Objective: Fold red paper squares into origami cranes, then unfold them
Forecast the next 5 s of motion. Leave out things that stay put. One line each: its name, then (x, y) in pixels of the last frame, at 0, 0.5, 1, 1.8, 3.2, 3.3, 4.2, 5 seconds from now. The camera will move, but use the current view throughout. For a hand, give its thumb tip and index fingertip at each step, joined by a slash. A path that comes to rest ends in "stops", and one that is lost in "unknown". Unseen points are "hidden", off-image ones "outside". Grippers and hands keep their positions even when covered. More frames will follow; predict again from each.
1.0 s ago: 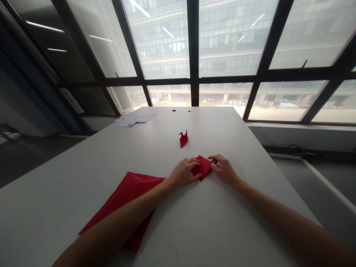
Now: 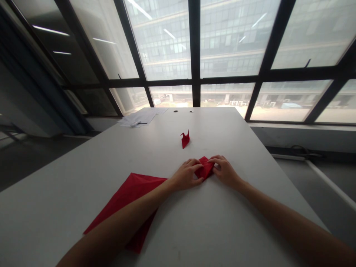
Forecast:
left hand: (204, 180)/(207, 168) (204, 180)/(209, 171) (203, 176)/(209, 172) (205, 179)/(208, 179) (205, 177)/(208, 173) (205, 176)/(209, 171) (199, 169)/(200, 168) (203, 175)/(200, 170)

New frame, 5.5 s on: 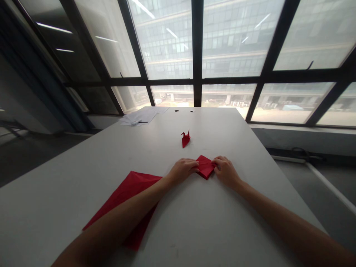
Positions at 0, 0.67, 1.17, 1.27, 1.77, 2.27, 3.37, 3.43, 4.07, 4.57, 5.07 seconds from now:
left hand: (200, 170)/(200, 169) (196, 167)/(198, 165) (195, 164)/(198, 163) (194, 164)/(198, 162) (194, 163)/(198, 162) (192, 162)/(197, 161) (194, 166)/(201, 165) (195, 166)/(201, 165) (198, 168)/(200, 169) (197, 162)/(200, 164) (198, 163)/(199, 166)

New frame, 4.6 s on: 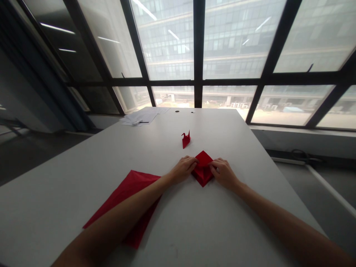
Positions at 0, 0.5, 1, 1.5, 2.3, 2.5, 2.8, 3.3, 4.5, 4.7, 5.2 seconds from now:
right hand: (211, 167)/(208, 169) (210, 165)/(207, 167) (211, 162)/(208, 166) (211, 161)/(209, 169) (209, 164)/(209, 172) (209, 163)/(208, 171) (210, 163)/(208, 169) (211, 162)/(208, 168) (214, 163)/(208, 159) stops

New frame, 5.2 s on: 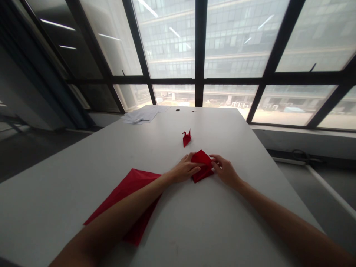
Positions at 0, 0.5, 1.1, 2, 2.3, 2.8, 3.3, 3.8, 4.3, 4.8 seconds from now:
left hand: (201, 168)/(207, 164) (201, 169)/(204, 168) (199, 164)/(203, 164) (199, 164)/(204, 160) (198, 163)/(203, 163) (199, 167)/(197, 175) (200, 167)/(203, 168) (200, 167)/(204, 167) (199, 164)/(204, 163) (199, 166)/(205, 163)
right hand: (212, 163)/(208, 157) (212, 166)/(208, 157) (214, 165)/(210, 157) (212, 162)/(210, 156) (212, 161)/(210, 155) (210, 172)/(207, 172) (213, 165)/(211, 166) (214, 162)/(212, 164) (216, 163)/(211, 155) (211, 166)/(209, 157)

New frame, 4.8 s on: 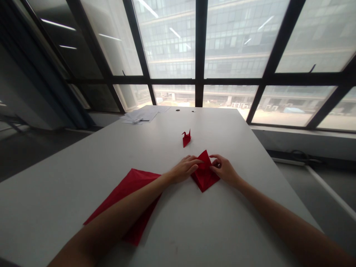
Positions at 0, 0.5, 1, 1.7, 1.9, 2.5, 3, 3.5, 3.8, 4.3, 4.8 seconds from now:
partly folded red origami paper: (205, 171) (205, 172) (206, 174) (209, 177) (209, 177) (210, 178) (209, 179) stops
left hand: (199, 166)/(205, 163) (199, 167)/(205, 159) (198, 165)/(200, 158) (200, 176)/(205, 165) (201, 178)/(204, 174) (201, 177)/(205, 173) (206, 178)/(207, 176) (203, 172)/(207, 169) (201, 171)/(206, 167) (202, 173)/(207, 164) (201, 171)/(206, 163)
right hand: (211, 167)/(209, 157) (211, 163)/(210, 168) (210, 164)/(210, 169) (210, 166)/(208, 169) (210, 166)/(208, 168) (210, 167)/(208, 169) (211, 166)/(207, 163) (208, 168)/(203, 167) (206, 170)/(207, 170) (205, 177)/(205, 172) (205, 177)/(204, 172)

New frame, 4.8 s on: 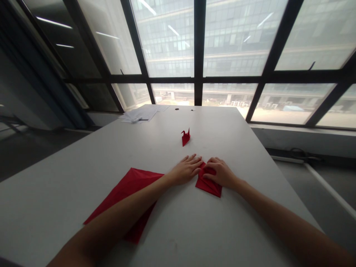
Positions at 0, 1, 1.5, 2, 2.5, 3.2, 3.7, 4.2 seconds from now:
partly folded red origami paper: (209, 179) (204, 166) (207, 167) (206, 167) (204, 163) (206, 161) (205, 159) (203, 158)
left hand: (200, 170)/(205, 162) (202, 180)/(208, 164) (202, 179)/(209, 166) (202, 182)/(210, 169) (202, 173)/(207, 167) (201, 171)/(204, 170) (198, 168)/(199, 170) (191, 155)/(192, 159)
right hand: (204, 176)/(203, 170) (207, 175)/(202, 160) (215, 161)/(211, 154) (213, 164)/(208, 156) (211, 166)/(204, 165) (216, 162)/(208, 159) (218, 167)/(206, 160) (214, 161)/(208, 152)

